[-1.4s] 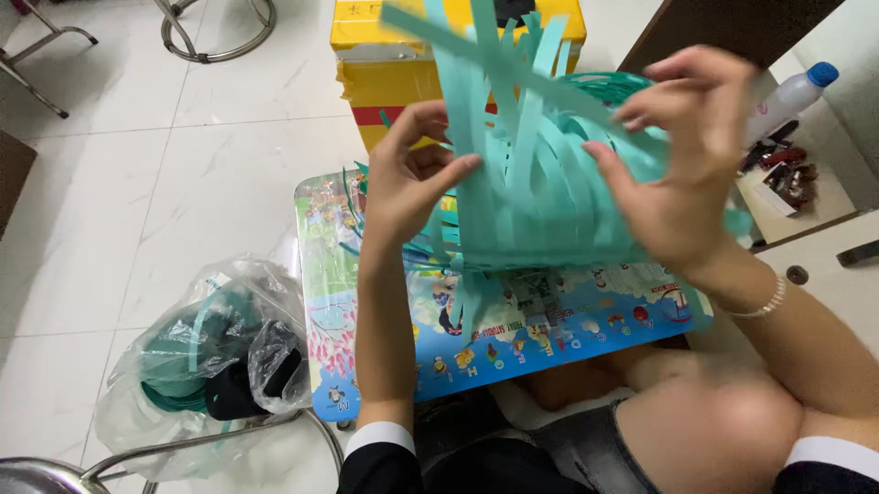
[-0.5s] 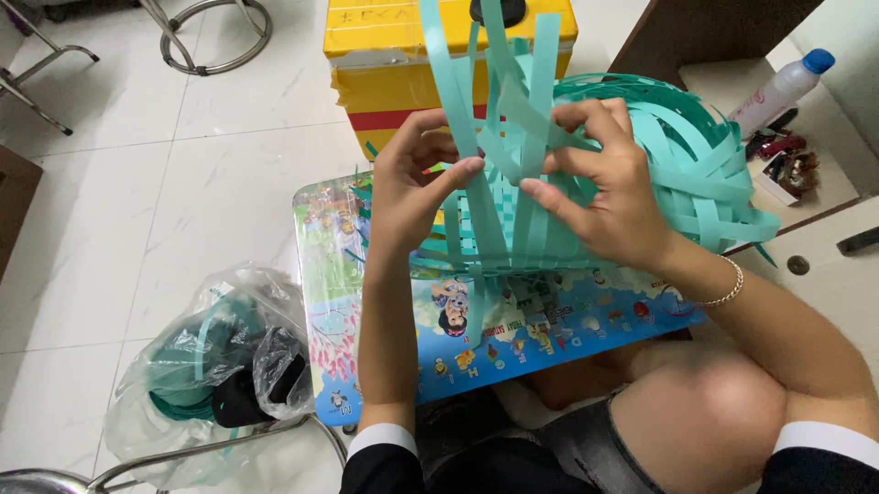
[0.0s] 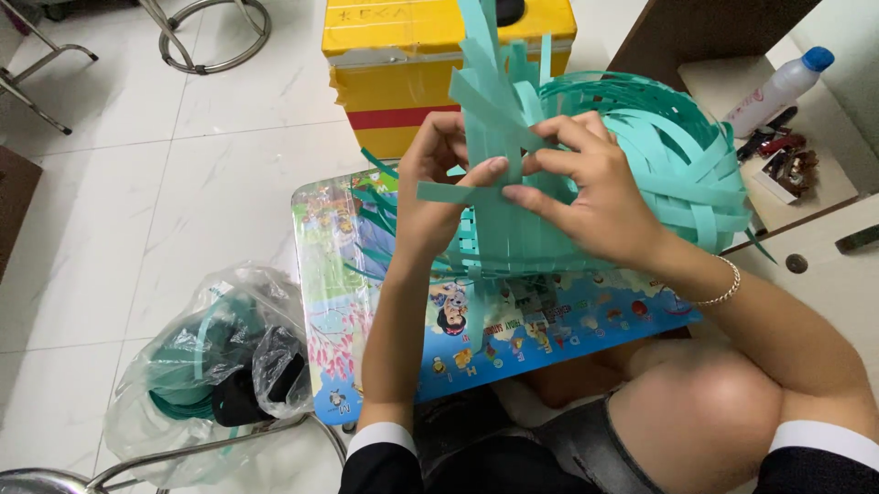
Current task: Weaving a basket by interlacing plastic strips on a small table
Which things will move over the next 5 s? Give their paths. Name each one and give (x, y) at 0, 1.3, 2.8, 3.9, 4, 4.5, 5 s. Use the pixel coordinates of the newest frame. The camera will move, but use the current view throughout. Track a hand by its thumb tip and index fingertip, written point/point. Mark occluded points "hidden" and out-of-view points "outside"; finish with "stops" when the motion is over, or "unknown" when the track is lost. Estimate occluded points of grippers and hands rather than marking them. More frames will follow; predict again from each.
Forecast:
teal woven plastic basket: (584, 181) (595, 175) (531, 188) (522, 187) (524, 186) (508, 182) (509, 180)
left hand: (501, 160)/(478, 137) (516, 159)/(508, 155) (446, 241)/(420, 229) (474, 256)/(436, 250) (476, 257)/(437, 252) (449, 238)/(427, 228) (448, 240)/(407, 218)
right hand: (509, 196)/(521, 179) (538, 142)/(560, 141) (625, 227)/(645, 163) (581, 240)/(579, 194) (554, 262)/(546, 211) (542, 238)/(542, 191) (556, 229)/(538, 185)

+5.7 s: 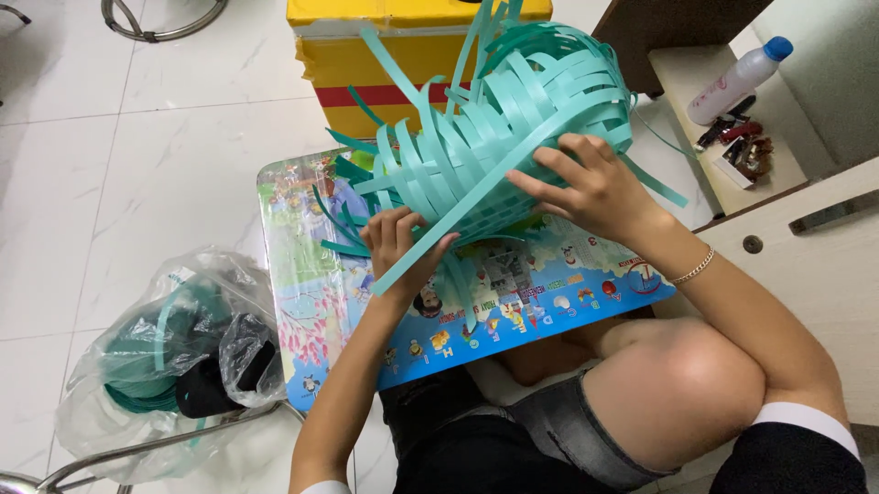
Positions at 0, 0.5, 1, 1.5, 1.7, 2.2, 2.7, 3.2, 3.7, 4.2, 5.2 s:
teal woven plastic basket: (492, 154) (495, 153) (492, 156) (495, 152) (495, 150) (502, 148) (502, 148) (502, 149) (506, 150) (501, 150) (516, 166)
left hand: (452, 233)/(423, 227) (411, 212)/(393, 191) (411, 215)/(391, 195) (453, 237)/(410, 208) (445, 235)/(412, 211) (446, 231)/(416, 215) (449, 229)/(417, 211) (449, 232)/(419, 213) (451, 234)/(428, 227) (452, 232)/(428, 223) (434, 260)/(431, 258)
right hand: (530, 205)/(513, 175) (536, 207)/(518, 184) (541, 210)/(509, 170) (538, 209)/(514, 168) (534, 210)/(513, 174) (526, 209)/(512, 181) (508, 223)/(491, 182) (497, 224)/(472, 190) (499, 219)/(475, 205) (651, 122)/(641, 104) (599, 134)/(591, 117)

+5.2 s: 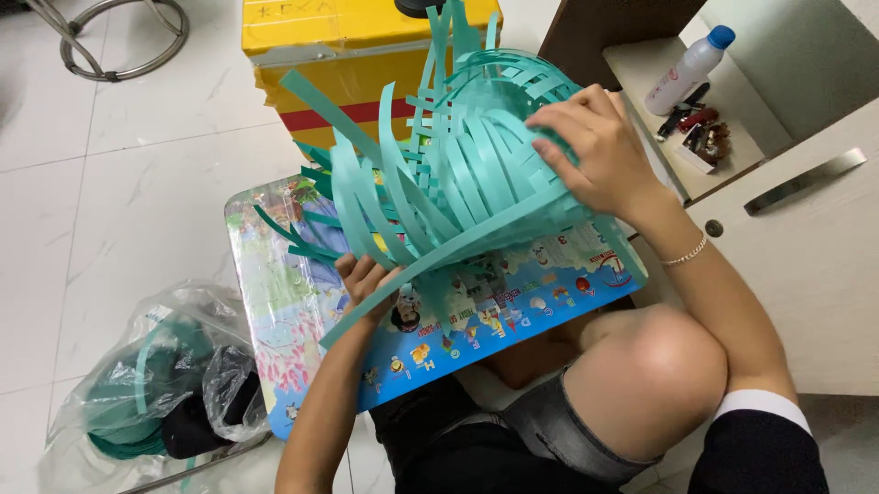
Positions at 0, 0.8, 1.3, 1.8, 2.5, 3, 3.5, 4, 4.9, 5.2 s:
teal woven plastic basket: (464, 178) (461, 182) (461, 175) (455, 162) (455, 159) (452, 159) (453, 156) (456, 155) (443, 194) (442, 193)
left hand: (397, 277)/(396, 275) (360, 257)/(368, 251) (371, 242)/(359, 227) (359, 230)/(350, 228) (371, 239)/(366, 254) (389, 248)/(354, 216) (394, 239)/(366, 221) (386, 240)/(370, 237) (340, 249)/(339, 247) (343, 250)/(337, 247)
right hand: (536, 143)/(529, 126) (541, 136)/(548, 129) (524, 178)/(516, 180) (489, 229)/(486, 216) (483, 224)/(477, 172) (486, 215)/(482, 153) (486, 212)/(482, 185) (488, 202)/(491, 180) (515, 203)/(530, 142) (516, 201)/(525, 137)

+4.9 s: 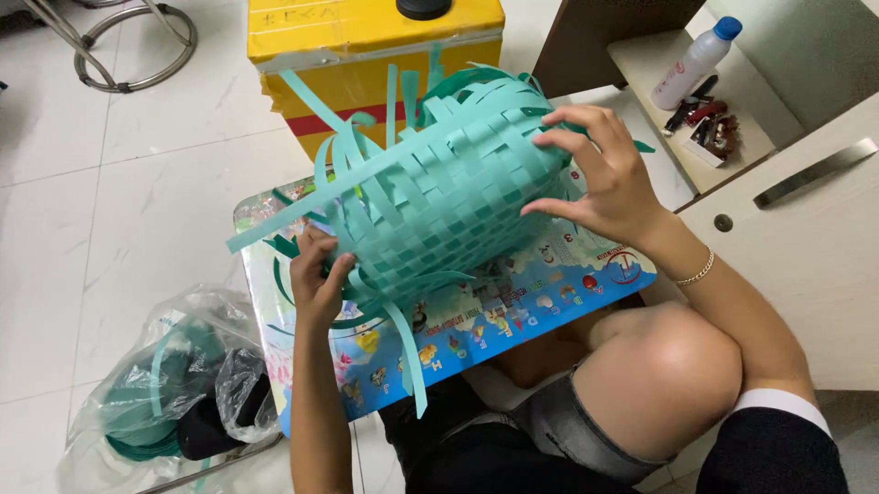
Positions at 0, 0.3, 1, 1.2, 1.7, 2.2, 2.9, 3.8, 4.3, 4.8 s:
teal woven plastic basket: (446, 192) (446, 191) (437, 192) (438, 192) (436, 192) (426, 188) (434, 184) (445, 182) (438, 185) (436, 186)
left hand: (347, 249)/(346, 247) (350, 250)/(344, 248) (351, 250)/(345, 251) (351, 255)/(346, 256) (362, 259)/(346, 259) (390, 273)/(350, 251) (395, 249)/(368, 243) (396, 251)/(374, 252) (397, 252)/(376, 253) (377, 248)/(369, 251)
right hand: (518, 200)/(530, 138) (519, 198)/(526, 134) (502, 216)/(499, 167) (502, 220)/(494, 169) (498, 216)/(477, 152) (485, 205)/(463, 141) (491, 203)/(459, 151) (465, 238)/(428, 201) (526, 166)/(532, 140) (516, 153)/(532, 133)

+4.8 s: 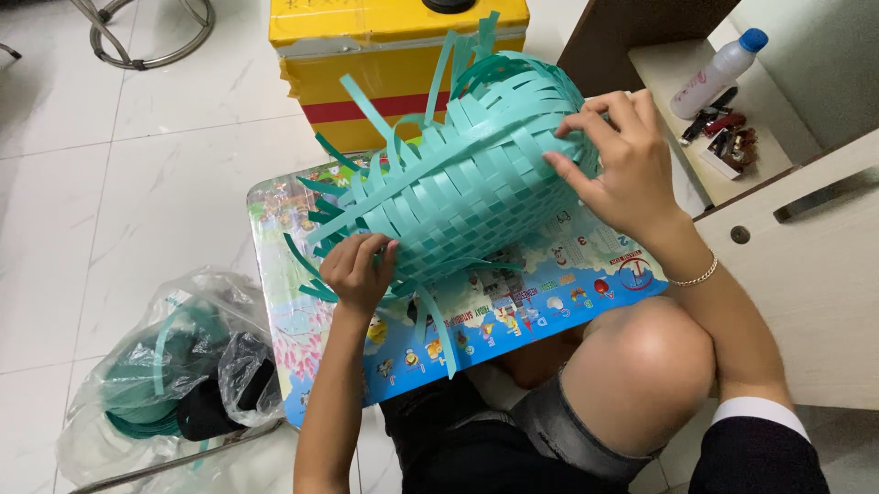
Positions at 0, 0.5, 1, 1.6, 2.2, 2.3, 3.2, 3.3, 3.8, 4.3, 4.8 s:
teal woven plastic basket: (460, 181) (463, 180) (466, 179) (464, 183) (463, 183) (462, 182) (454, 197) (456, 195) (464, 197) (467, 198) (473, 195)
left hand: (396, 240)/(387, 242) (400, 249)/(376, 272) (374, 227)/(374, 238) (346, 217)/(345, 192) (348, 217)/(336, 192) (344, 216)/(337, 196) (406, 295)/(355, 269) (404, 291)/(371, 265) (420, 286)/(378, 272) (424, 286)/(405, 288) (426, 291)/(403, 278)
right hand: (545, 152)/(564, 132) (538, 155)/(564, 136) (543, 152)/(564, 133) (543, 162)/(562, 145) (541, 161)/(563, 143) (541, 158)/(562, 142) (498, 209)/(495, 152) (501, 214)/(503, 155) (499, 214)/(498, 157) (500, 217)/(502, 168) (507, 215)/(505, 166)

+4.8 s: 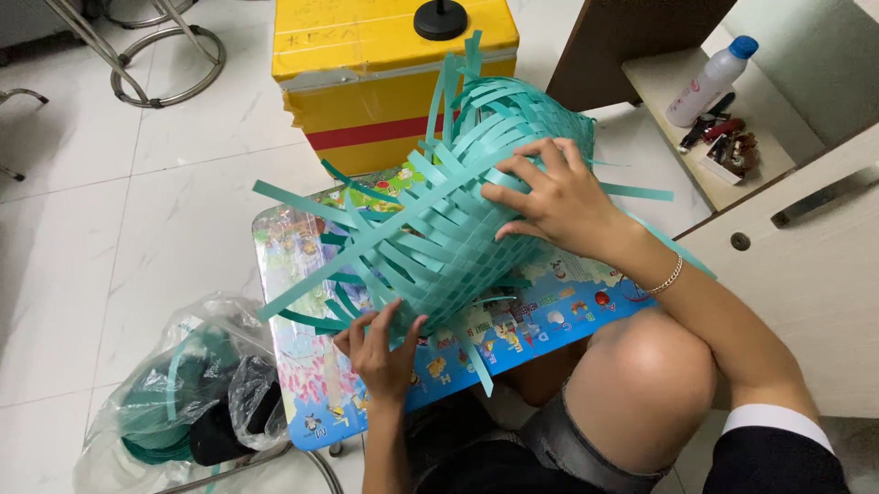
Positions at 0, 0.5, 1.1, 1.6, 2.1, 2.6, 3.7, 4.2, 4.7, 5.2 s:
teal woven plastic basket: (460, 217) (461, 215) (458, 217) (458, 210) (477, 194) (475, 195) (469, 192) stops
left hand: (420, 312)/(396, 299) (404, 322)/(380, 303) (427, 328)/(391, 319) (397, 312)/(377, 306) (398, 263)/(381, 251) (441, 249)/(390, 222) (430, 269)/(420, 271) stops
right hand: (492, 234)/(486, 188) (492, 239)/(488, 198) (487, 231)/(489, 188) (500, 236)/(502, 189) (533, 230)/(567, 188) (530, 227)/(556, 187) (537, 217)/(538, 211) (692, 176)/(657, 183) (660, 186)/(690, 198) (717, 172)/(672, 152)

